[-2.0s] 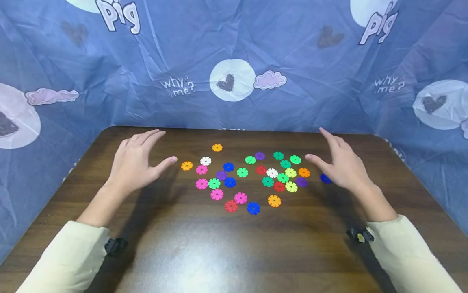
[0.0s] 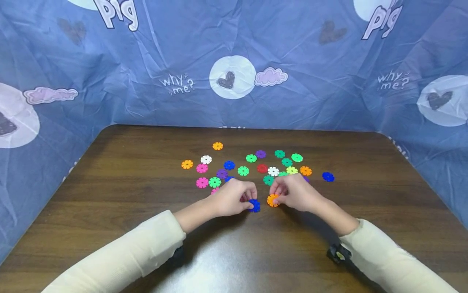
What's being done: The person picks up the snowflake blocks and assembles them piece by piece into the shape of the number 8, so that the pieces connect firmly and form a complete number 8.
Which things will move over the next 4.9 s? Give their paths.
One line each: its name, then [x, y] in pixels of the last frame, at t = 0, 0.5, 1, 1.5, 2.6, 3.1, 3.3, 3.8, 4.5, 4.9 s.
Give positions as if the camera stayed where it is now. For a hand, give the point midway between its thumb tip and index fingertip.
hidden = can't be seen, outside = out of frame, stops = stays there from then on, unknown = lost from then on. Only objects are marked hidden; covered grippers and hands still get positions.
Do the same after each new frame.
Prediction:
blue snowflake block: [254, 206] [248, 189] [244, 188] [239, 187] [224, 192] [222, 188] [223, 188] [224, 188] [227, 183] [232, 184]
orange snowflake block: [273, 200] [260, 186] [255, 183] [246, 180] [230, 183] [230, 180] [230, 179] [232, 179] [233, 175] [235, 174]
pink snowflake block: [242, 198] [242, 198] [242, 198] [242, 198] [245, 197] [242, 176] [242, 174] [241, 175] [241, 169] [238, 168]
left hand: [251, 200] [244, 184] [241, 184] [236, 182] [222, 185] [222, 182] [222, 181] [223, 182] [224, 176] [227, 179]
right hand: [268, 196] [257, 182] [252, 181] [243, 179] [243, 195] [240, 172] [239, 169] [238, 172] [239, 162] [241, 166]

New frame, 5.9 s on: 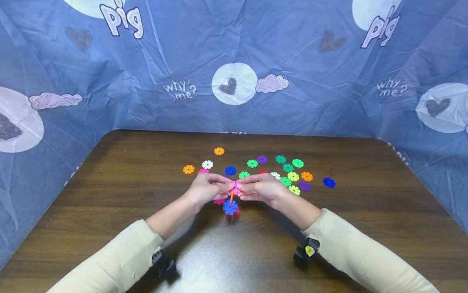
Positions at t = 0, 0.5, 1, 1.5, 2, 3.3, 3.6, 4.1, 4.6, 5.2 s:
blue snowflake block: [230, 208] [216, 207] [211, 209] [213, 212] [213, 212] [228, 213] [225, 210] stops
orange snowflake block: [232, 198] [217, 196] [213, 198] [216, 200] [217, 200] [229, 201] stops
pink snowflake block: [235, 189] [221, 187] [216, 189] [220, 192] [222, 192] [231, 191] [229, 189] [229, 191] stops
red snowflake block: [235, 212] [235, 212] [232, 212] [234, 186] [230, 187] [238, 184] [237, 182] [237, 184] stops
teal green snowflake block: hidden hidden [270, 187] [270, 187] [270, 187] [270, 187] [270, 187] [270, 188] [253, 185] [250, 182]
left hand: [231, 183] [217, 183] [212, 184] [218, 186] [219, 187] [228, 186] stops
right hand: [235, 183] [230, 195] [232, 207] [233, 183] [230, 185] [254, 179] [263, 178] [263, 187] [248, 179] [246, 176]

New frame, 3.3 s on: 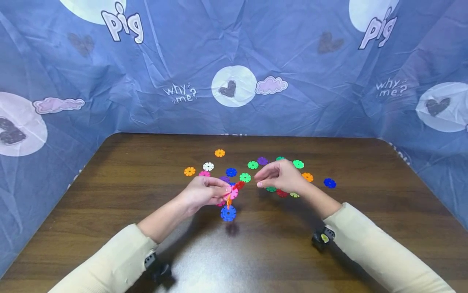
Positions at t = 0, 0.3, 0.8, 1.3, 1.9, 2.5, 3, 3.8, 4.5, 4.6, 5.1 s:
blue snowflake block: [228, 214] [226, 211] [226, 213] [223, 212] [223, 213] [223, 212] [221, 214] [224, 206] [249, 214] [250, 215] [249, 222]
orange snowflake block: [230, 202] [227, 200] [227, 201] [225, 201] [227, 203] [227, 202] [224, 202] [226, 195] [244, 205] [244, 207] [243, 214]
pink snowflake block: [232, 192] [230, 190] [230, 192] [229, 192] [231, 194] [233, 193] [230, 194] [230, 186] [237, 197] [238, 200] [236, 206]
red snowflake block: [238, 186] [237, 184] [237, 185] [237, 187] [239, 188] [240, 188] [238, 188] [237, 180] [239, 187] [239, 190] [238, 197]
teal green snowflake block: [271, 190] [271, 190] [270, 189] [253, 186] [250, 183] [250, 188] [251, 183] [245, 178] [241, 178] [240, 181] [240, 187]
left hand: [229, 187] [226, 185] [227, 187] [226, 186] [229, 188] [230, 188] [228, 188] [226, 180] [232, 194] [233, 196] [231, 202]
right hand: [254, 180] [263, 180] [263, 188] [248, 180] [246, 177] [244, 181] [247, 177] [243, 171] [245, 175] [244, 177] [242, 183]

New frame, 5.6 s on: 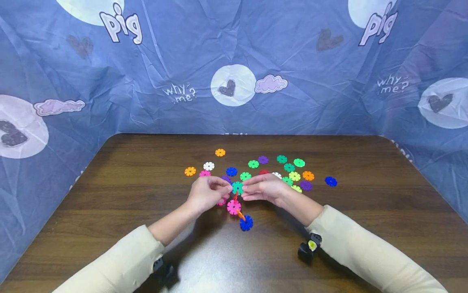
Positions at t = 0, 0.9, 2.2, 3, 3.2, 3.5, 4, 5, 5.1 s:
blue snowflake block: [246, 223] [251, 228] [252, 228] [250, 231] [250, 231] [243, 235] [251, 232] [261, 230] [260, 230]
orange snowflake block: [241, 215] [243, 222] [245, 221] [243, 223] [243, 223] [238, 227] [244, 224] [252, 226] [252, 225]
pink snowflake block: [234, 207] [235, 214] [237, 213] [235, 215] [235, 215] [232, 217] [236, 215] [242, 222] [241, 221]
red snowflake block: [236, 198] [235, 205] [238, 203] [237, 206] [236, 205] [234, 206] [237, 204] [238, 212] [238, 212]
teal green snowflake block: [238, 188] [237, 195] [239, 194] [239, 197] [238, 196] [239, 197] [239, 195] [236, 203] [237, 203]
red snowflake block: hidden hidden [282, 191] [250, 190] [248, 190] [247, 192] [243, 189] [242, 194] [242, 194]
left hand: [229, 187] [233, 191] [234, 190] [234, 192] [235, 192] [235, 192] [236, 191] [233, 198] [233, 198]
right hand: [240, 185] [237, 190] [278, 189] [246, 187] [245, 187] [244, 189] [242, 186] [259, 179] [266, 177]

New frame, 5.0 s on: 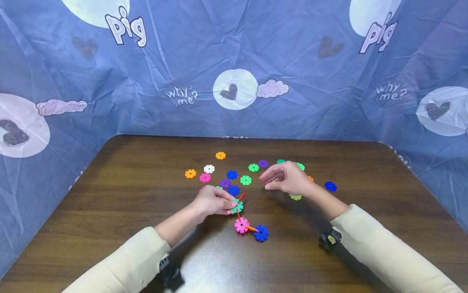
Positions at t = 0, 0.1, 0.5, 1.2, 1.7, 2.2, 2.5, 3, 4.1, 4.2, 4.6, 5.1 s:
blue snowflake block: [261, 234] [261, 233] [260, 232] [260, 234] [258, 235] [257, 243] [257, 242] [258, 243] [270, 227] [272, 226] [270, 233] [265, 233]
orange snowflake block: [252, 230] [252, 228] [252, 228] [252, 230] [250, 231] [249, 236] [249, 237] [250, 237] [262, 225] [264, 226] [261, 234] [257, 235]
pink snowflake block: [242, 225] [242, 224] [241, 225] [242, 225] [241, 225] [239, 230] [239, 229] [241, 229] [250, 225] [252, 226] [250, 235] [246, 236]
red snowflake block: [238, 215] [238, 214] [238, 214] [240, 214] [239, 215] [238, 219] [238, 219] [240, 219] [245, 216] [245, 220] [242, 229] [238, 230]
teal green snowflake block: [237, 206] [237, 205] [237, 206] [238, 205] [238, 205] [238, 210] [238, 209] [240, 209] [240, 207] [239, 211] [234, 220] [231, 221]
red snowflake block: [242, 197] [242, 197] [242, 196] [244, 196] [244, 196] [244, 201] [245, 201] [246, 201] [242, 198] [241, 201] [236, 210] [232, 211]
yellow snowflake block: [295, 196] [295, 196] [295, 195] [271, 190] [254, 189] [252, 196] [252, 195] [253, 195] [245, 189] [244, 192] [238, 201] [234, 201]
right hand: [260, 182] [267, 180] [289, 191] [267, 185] [250, 184] [247, 190] [246, 190] [247, 192] [245, 185] [244, 188] [239, 195] [236, 195]

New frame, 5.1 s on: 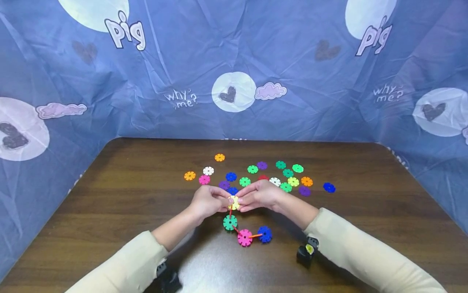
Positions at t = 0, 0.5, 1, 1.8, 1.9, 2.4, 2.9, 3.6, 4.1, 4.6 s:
blue snowflake block: [265, 234] [270, 230] [270, 226] [271, 227] [271, 227] [270, 232] [276, 230] stops
orange snowflake block: [256, 236] [261, 230] [262, 227] [263, 228] [263, 227] [262, 231] [267, 230] [271, 233] stops
pink snowflake block: [245, 238] [250, 232] [251, 229] [252, 229] [252, 229] [251, 231] [256, 230] [260, 237] stops
red snowflake block: [237, 231] [242, 224] [243, 221] [244, 223] [244, 223] [243, 223] [248, 222] [251, 231] stops
teal green snowflake block: [230, 222] [235, 217] [236, 214] [237, 215] [237, 214] [237, 215] [241, 215] [243, 225] stops
red snowflake block: [231, 212] [235, 207] [236, 204] [238, 205] [238, 205] [237, 205] [240, 205] [241, 215] stops
yellow snowflake block: [233, 203] [238, 197] [237, 196] [240, 196] [240, 196] [240, 196] [241, 196] [241, 206] stops
white snowflake block: [275, 181] [275, 181] [275, 182] [250, 190] [249, 189] [247, 192] [246, 190] [247, 197] stops
right hand: [235, 196] [267, 178] [270, 182] [248, 186] [248, 186] [245, 188] [243, 188] [249, 184] [260, 178] [260, 182]

